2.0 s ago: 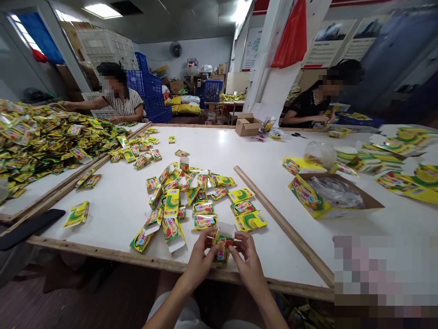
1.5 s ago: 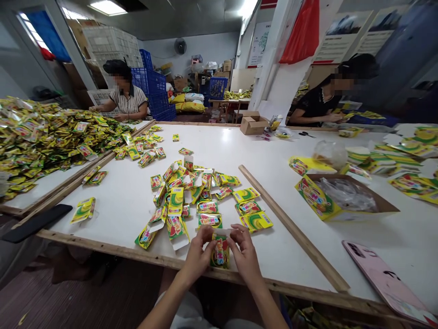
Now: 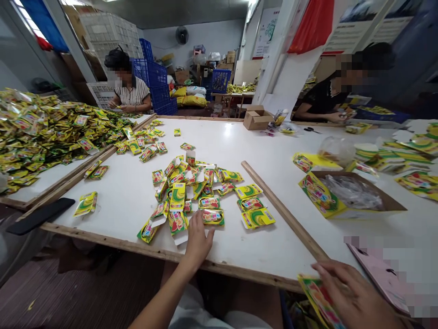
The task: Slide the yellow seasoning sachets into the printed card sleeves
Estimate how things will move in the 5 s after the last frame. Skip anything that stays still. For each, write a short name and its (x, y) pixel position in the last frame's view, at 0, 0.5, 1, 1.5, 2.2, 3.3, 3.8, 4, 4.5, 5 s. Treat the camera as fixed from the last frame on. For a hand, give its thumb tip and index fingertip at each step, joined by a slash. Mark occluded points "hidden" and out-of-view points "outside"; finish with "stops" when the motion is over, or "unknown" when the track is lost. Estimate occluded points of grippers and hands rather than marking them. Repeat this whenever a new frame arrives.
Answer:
yellow-green printed card sleeve: (212, 217) (226, 239) (226, 248) (226, 249) (225, 248) hidden hidden hidden hidden hidden
yellow-green printed card sleeve: (257, 218) (257, 218) (257, 218) (257, 218) (257, 218) (257, 219) (249, 225) (231, 244) (227, 246) (227, 250)
left hand: (211, 227)/(207, 211) (215, 232)/(229, 226) (223, 237)/(224, 232) (224, 235)/(226, 234) (223, 233)/(225, 232) (224, 238)/(226, 234) (224, 239)/(226, 232) (228, 241)/(222, 223) (223, 238)/(225, 230) (225, 233)/(226, 232)
right hand: (311, 269)/(309, 265) (240, 239)/(239, 231) (234, 237)/(231, 232) (231, 236)/(228, 233) (231, 234)/(229, 234) (254, 239)/(243, 220) (244, 233)/(244, 222) (232, 232)/(227, 226) (234, 231)/(230, 232) (231, 234)/(229, 232)

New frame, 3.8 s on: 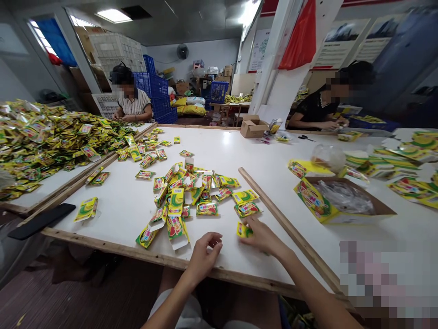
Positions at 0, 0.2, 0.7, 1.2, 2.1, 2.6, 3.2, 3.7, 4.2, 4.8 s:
yellow-green printed card sleeve: (245, 229) (227, 247) (223, 250) (223, 253) (224, 251) (223, 252) hidden hidden hidden hidden
yellow-green printed card sleeve: (177, 232) (177, 232) (177, 232) (177, 232) (177, 232) (177, 232) (178, 231) (221, 250) stops
left hand: (221, 243)/(223, 236) (224, 244)/(219, 226) (220, 242)/(222, 234) (221, 237)/(223, 235) (221, 234)/(223, 236) (221, 240)/(225, 237) (173, 236)/(192, 229) (220, 241)/(213, 228) (221, 238)/(224, 232) (224, 233)/(225, 233)
right hand: (241, 237)/(241, 227) (228, 235)/(224, 230) (230, 235)/(227, 236) (228, 237)/(226, 235) (226, 232)/(226, 237) (228, 241)/(225, 238) (276, 274)/(273, 273) (231, 244)/(232, 237) (232, 236)/(231, 235) (228, 232)/(227, 235)

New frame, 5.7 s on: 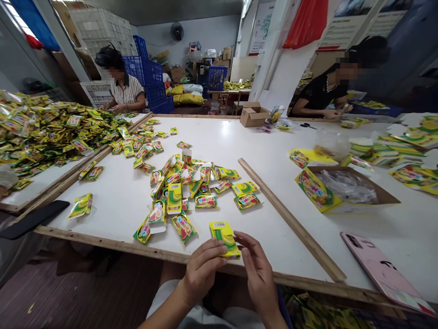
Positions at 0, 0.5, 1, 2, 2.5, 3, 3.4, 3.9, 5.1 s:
yellow-green printed card sleeve: (224, 239) (234, 253) (218, 246) hidden hidden hidden hidden hidden hidden
yellow-green printed card sleeve: (184, 228) (184, 228) (184, 228) (185, 230) (215, 237) (221, 245) (220, 247) (223, 245) hidden
yellow-green printed card sleeve: (157, 215) (157, 215) (157, 215) (157, 215) (157, 215) (157, 215) (157, 215) (157, 215) (176, 213)
left hand: (217, 261)/(229, 262) (227, 256)/(225, 252) (211, 230)/(207, 222) (174, 236)/(192, 222) (215, 237)/(206, 219) (221, 231)/(227, 231) (223, 230)/(226, 229) (224, 227)/(226, 227) (185, 222)/(179, 208)
right hand: (245, 247)/(238, 234) (234, 259)/(233, 247) (225, 260)/(224, 245) unknown

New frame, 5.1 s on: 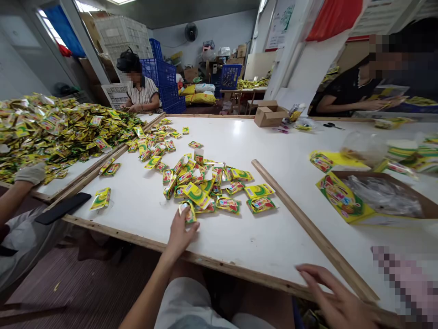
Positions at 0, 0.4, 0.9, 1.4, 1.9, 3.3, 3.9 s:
yellow-green printed card sleeve: (188, 212) (203, 216) (220, 216) (245, 250) (239, 248) hidden hidden
yellow-green printed card sleeve: (155, 228) (155, 228) (155, 228) (155, 228) (155, 228) (215, 240) (222, 245)
left hand: (196, 222)/(190, 207) (189, 230)/(209, 214) (223, 231)/(225, 209) (240, 247)/(238, 228) (237, 238)/(236, 226) (216, 236)/(212, 220) (221, 235)/(222, 232)
right hand: (294, 272)/(290, 267) (257, 258)/(253, 257) (255, 256)/(252, 249) (255, 246)/(255, 236) (248, 233)/(246, 229) (338, 284)/(333, 280) (231, 236)/(228, 233)

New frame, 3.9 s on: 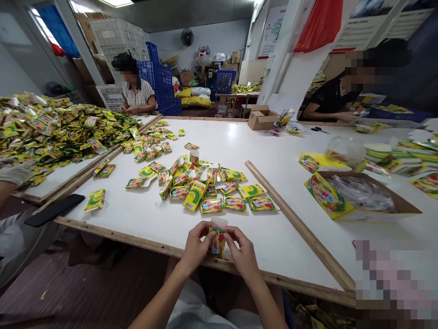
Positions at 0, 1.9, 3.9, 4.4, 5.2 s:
yellow-green printed card sleeve: (195, 195) (195, 209) (241, 251) hidden hidden
yellow-green printed card sleeve: (136, 183) (136, 183) (136, 183) (134, 184) (159, 204)
left hand: (216, 232)/(217, 230) (196, 207)/(194, 203) (212, 221)/(214, 215) (161, 170)/(156, 165) (185, 199)/(182, 189)
right hand: (225, 233)/(222, 230) (262, 260)/(260, 254) (243, 240)/(240, 238) unknown

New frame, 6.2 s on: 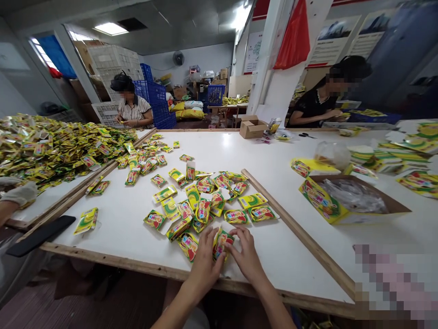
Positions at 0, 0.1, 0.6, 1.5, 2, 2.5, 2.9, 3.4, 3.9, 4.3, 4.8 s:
yellow-green printed card sleeve: (222, 243) (227, 245) (233, 260) (230, 260) (239, 265) hidden hidden hidden hidden hidden hidden
yellow-green printed card sleeve: (179, 228) (179, 228) (179, 228) (179, 228) (179, 228) (190, 225) (231, 261) (231, 261) (231, 261) (242, 266) hidden
yellow-green printed card sleeve: (188, 246) (188, 246) (188, 246) (188, 246) (188, 246) (188, 246) (188, 246) (188, 246) (188, 246) (188, 246) (201, 248)
left hand: (223, 251)/(220, 230) (224, 250)/(221, 231) (229, 255)/(233, 242) (228, 242)/(230, 243) (219, 245)/(221, 234) (189, 225)/(184, 212) (229, 254)/(229, 247) (229, 246)/(229, 242) (229, 242)/(230, 242) (215, 252)/(225, 241) (199, 260)/(207, 234)
right hand: (227, 240)/(228, 235) (234, 242)/(233, 239) (240, 246)/(237, 246) (234, 241)/(233, 243) (253, 256)/(249, 254) (274, 267)/(272, 257) (239, 254)/(238, 244) (237, 248)/(235, 238) (235, 243)/(234, 243) (254, 256)/(249, 253) (305, 284)/(303, 277)

